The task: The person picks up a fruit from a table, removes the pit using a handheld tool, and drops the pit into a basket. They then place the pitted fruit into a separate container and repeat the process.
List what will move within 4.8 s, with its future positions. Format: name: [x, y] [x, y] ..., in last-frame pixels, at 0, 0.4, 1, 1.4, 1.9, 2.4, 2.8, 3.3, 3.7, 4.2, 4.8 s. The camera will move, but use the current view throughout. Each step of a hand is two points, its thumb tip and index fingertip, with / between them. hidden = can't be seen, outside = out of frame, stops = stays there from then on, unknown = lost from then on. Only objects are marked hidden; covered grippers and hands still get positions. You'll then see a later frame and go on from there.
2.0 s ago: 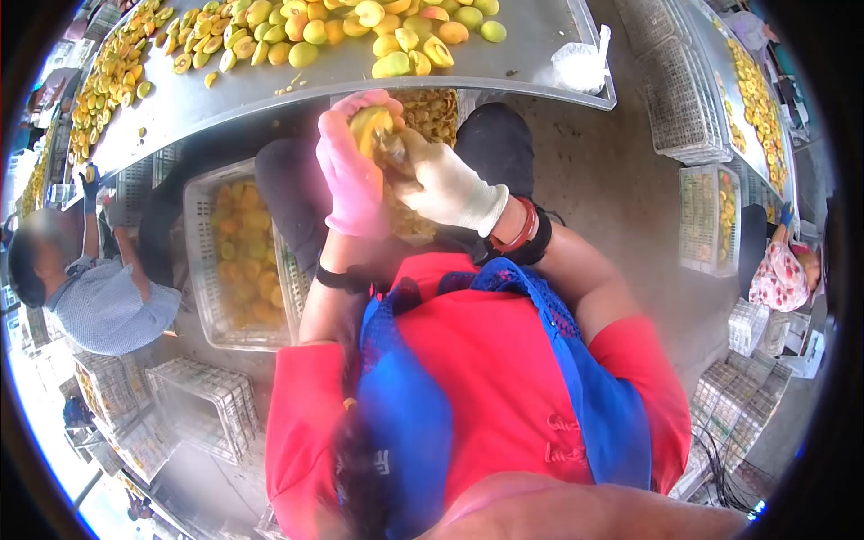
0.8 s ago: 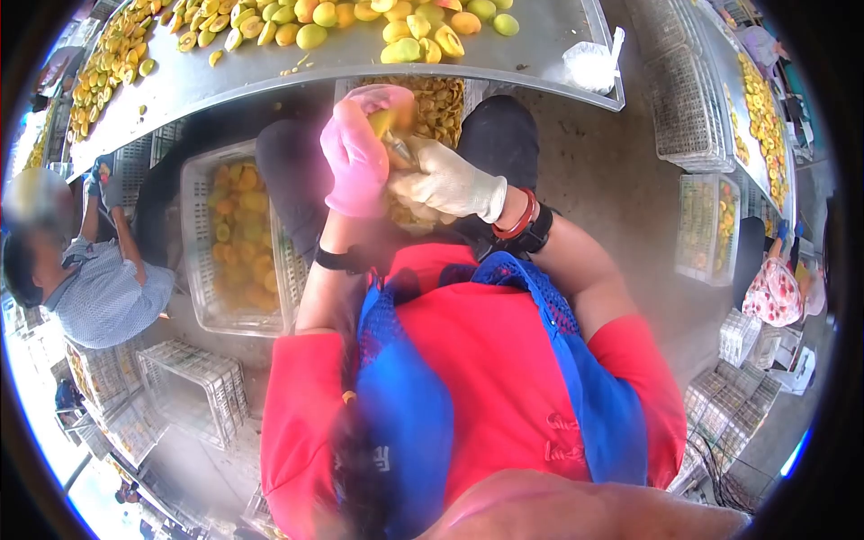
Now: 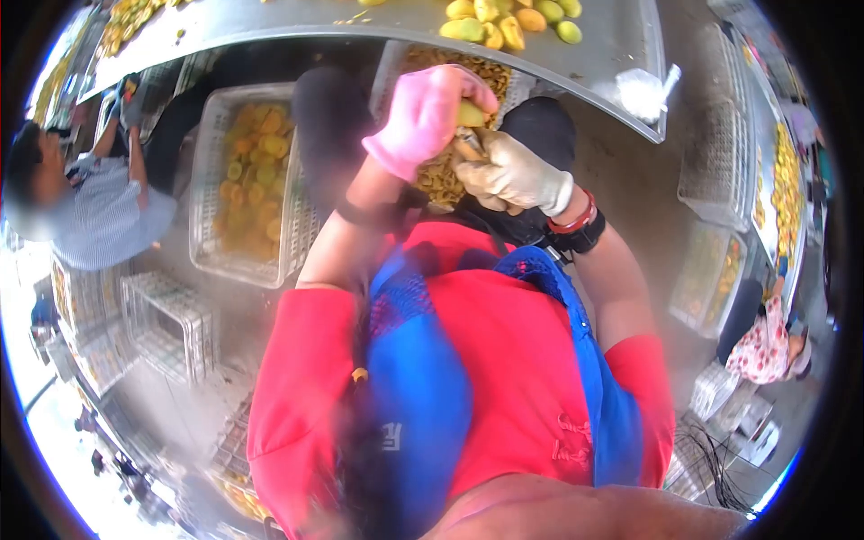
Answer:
metal pitting tool: [468, 144] [462, 153] [438, 143] [446, 134] [462, 142] [486, 94] [485, 99] [481, 109] [476, 118] [473, 130] [465, 139]
yellow peach half: [470, 115] [467, 125] [386, 84] hidden hidden hidden hidden hidden hidden hidden hidden
yellow-green peach half: [466, 30] [466, 30] [466, 30] [466, 30] [478, 28] [445, 38] [477, 67] [487, 77] [483, 85] [481, 95] [475, 110]
left hand: [453, 75]/[479, 105] [464, 101]/[476, 113] [322, 43]/[399, 54] [245, 94]/[228, 102] [489, 41]/[473, 16] [427, 1]/[463, 22] [456, 34]/[486, 39] [473, 57]/[499, 54] [456, 39]/[504, 73] [454, 46]/[502, 90] [469, 67]/[491, 107]
right hand: [456, 169]/[462, 168] [451, 177]/[452, 174] [439, 170]/[433, 158] [443, 152]/[448, 143] [453, 159]/[457, 160] [473, 114]/[488, 107] [471, 115]/[486, 102] [465, 128]/[470, 101] [465, 143]/[460, 121] [464, 161]/[457, 151] [448, 153]/[449, 138]

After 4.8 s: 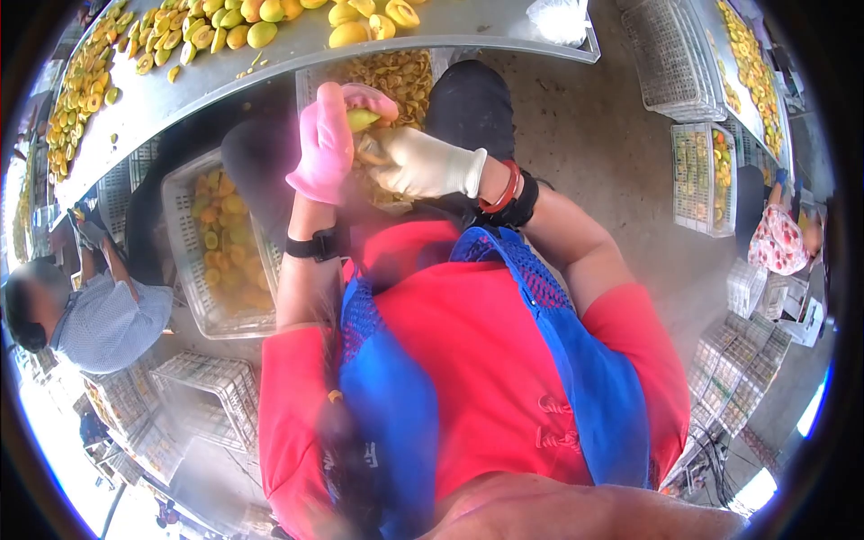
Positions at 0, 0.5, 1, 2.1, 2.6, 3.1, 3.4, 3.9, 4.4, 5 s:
metal pitting tool: [370, 148] [373, 145] [378, 147] [386, 103] [396, 99] [382, 112] [367, 121] [371, 128] [367, 136] [370, 138]
large yellow peach half: [348, 35] [348, 35] [348, 35] [343, 73] [357, 82] [356, 89] [351, 92] [358, 95] [355, 100] [359, 104]
left hand: [329, 86]/[378, 108] [164, 151]/[176, 158] [347, 36]/[311, 33] [300, 67]/[328, 35] [350, 95]/[335, 36] [342, 93]/[349, 56] [307, 86]/[352, 62] [324, 93]/[350, 65] [278, 90]/[362, 76] [288, 93]/[371, 80]
right hand: [360, 168]/[354, 155] [371, 169]/[375, 165] [378, 170]/[384, 157] [371, 134]/[380, 132] [389, 130]/[383, 138] [374, 134]/[370, 135] [363, 156]/[364, 159] [368, 161]/[366, 152] [365, 161]/[361, 141] [366, 169]/[369, 164]

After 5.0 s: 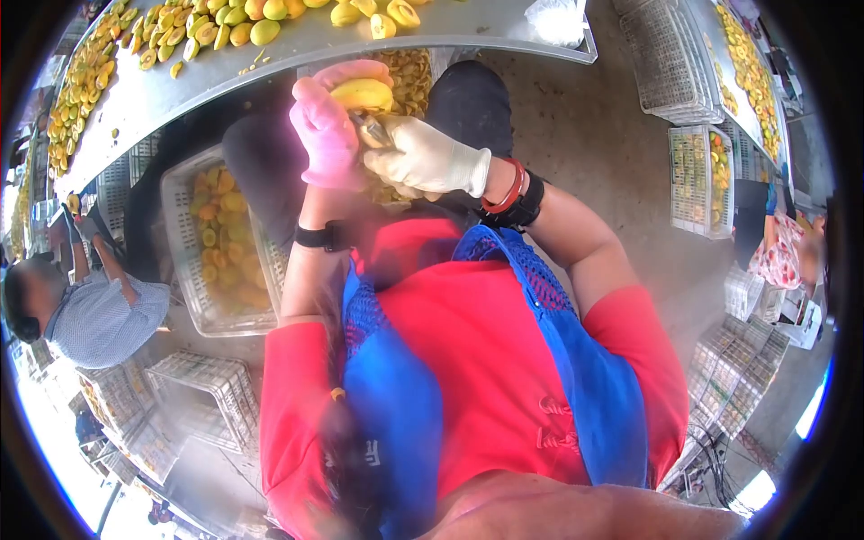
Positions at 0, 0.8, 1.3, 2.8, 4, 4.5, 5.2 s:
metal pitting tool: [371, 130] [371, 153] [380, 144] [395, 100] [384, 125] [369, 142] [382, 140]
small yellow peach half: [383, 26] [383, 26] [383, 26] [372, 71] [370, 90] [351, 99] hidden
left hand: [294, 82]/[373, 74] [179, 167]/[184, 184] [272, 73]/[261, 67] [346, 48]/[376, 44] [319, 62]/[386, 71] [310, 66]/[372, 75] [247, 87]/[232, 81]
right hand: [367, 159]/[370, 155] [374, 170]/[383, 157] [381, 160]/[392, 152] [390, 126]/[403, 106] [372, 153]/[371, 137] [370, 175]/[377, 171] [381, 157]/[389, 144]

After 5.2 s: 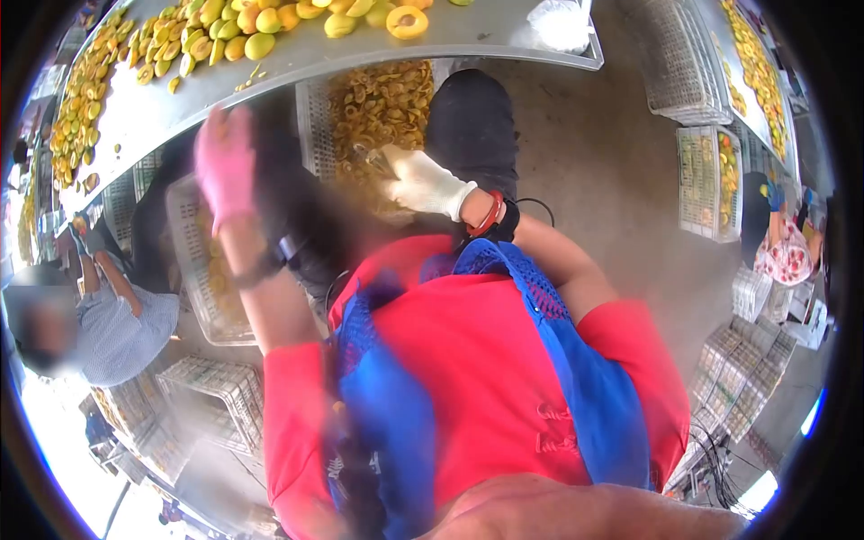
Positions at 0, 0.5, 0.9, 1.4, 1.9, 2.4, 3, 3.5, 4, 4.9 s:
metal pitting tool: [378, 162] [422, 134] [415, 101] [400, 113] [386, 119] [373, 125] [366, 146] [345, 172] [380, 155] [456, 51]
orange-yellow peach half: [406, 23] [414, 28] [364, 43] [362, 86] [352, 98] [344, 101] [343, 115] [280, 136] hidden hidden
left hand: [238, 115]/[223, 107] [420, 35]/[405, 6] [363, 31]/[355, 30] [377, 83]/[357, 51] [353, 100]/[333, 71] [345, 107]/[324, 77] [336, 123]/[339, 78] [240, 132]/[274, 98] [185, 271]/[177, 278] [293, 18]/[282, 7]
right hand: [377, 180]/[386, 165] [416, 154]/[423, 147] [403, 125]/[406, 119] [386, 141]/[400, 131] [377, 154]/[371, 138] [372, 150]/[374, 109] [362, 180]/[367, 176] [345, 206]/[345, 202] [378, 179]/[381, 174] [443, 60]/[447, 56]

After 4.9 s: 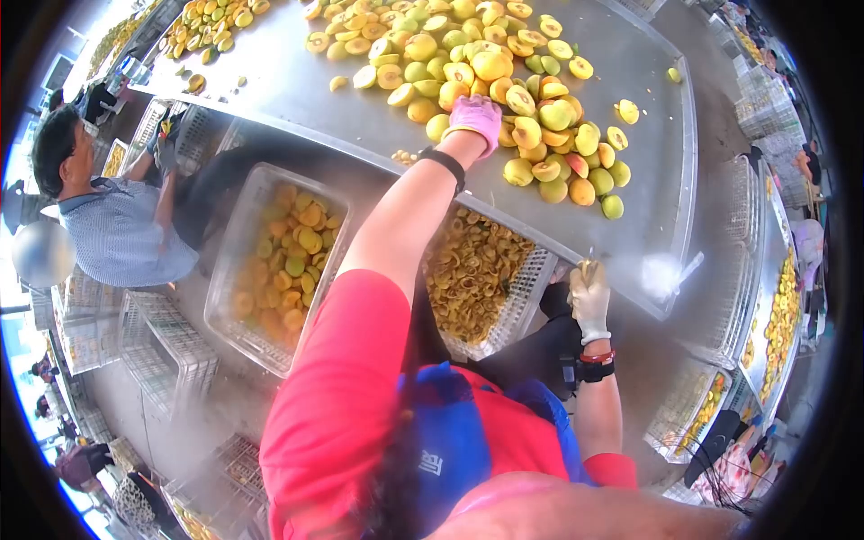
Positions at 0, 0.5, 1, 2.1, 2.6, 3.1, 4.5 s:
metal pitting tool: [589, 270] [578, 266] [555, 282] [500, 316] [503, 322] [496, 335] [475, 338]
large yellow peach half: hidden hidden [496, 215] [501, 302] [503, 303] [502, 319] [495, 329]
left hand: [493, 137]/[490, 116] [497, 160]/[486, 138] [474, 177]/[517, 190] [483, 306]/[505, 261] [487, 300]/[508, 266] [475, 315]/[512, 281] [487, 296]/[512, 312]
right hand: [576, 271]/[579, 269] [568, 264]/[572, 261] [544, 287]/[551, 277] [483, 329]/[492, 315] [485, 349]/[485, 320] [482, 346]/[483, 336] [464, 353]/[472, 351]

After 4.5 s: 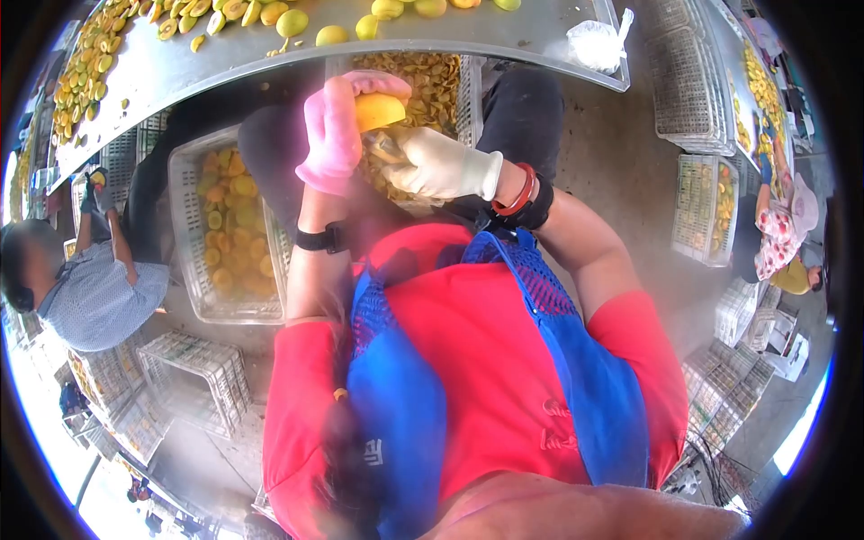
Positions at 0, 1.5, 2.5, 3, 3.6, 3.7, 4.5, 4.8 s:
metal pitting tool: [383, 147] [365, 160] [404, 152] [407, 130] [431, 113] [436, 108] [454, 98] [429, 92]
large yellow peach half: [379, 112] [342, 112] [390, 121] hidden hidden hidden hidden hidden
yellow-green peach half: [292, 23] [292, 23] [292, 23] [300, 11] outside [352, 25] [398, 82] [391, 102]
left hand: [338, 77]/[395, 91] [266, 95]/[347, 78] [390, 124]/[387, 111] [321, 8]/[294, 2] [346, 8]/outside [369, 38]/outside [385, 71]/[406, 42] [386, 77]/[403, 72]
right hand: [381, 169]/[388, 163] [368, 189]/[369, 191] [398, 158]/[396, 142] [407, 148]/[417, 134] [425, 134]/[435, 121] [426, 132]/[435, 116] [435, 124]/[455, 87] [427, 109]/[434, 65]

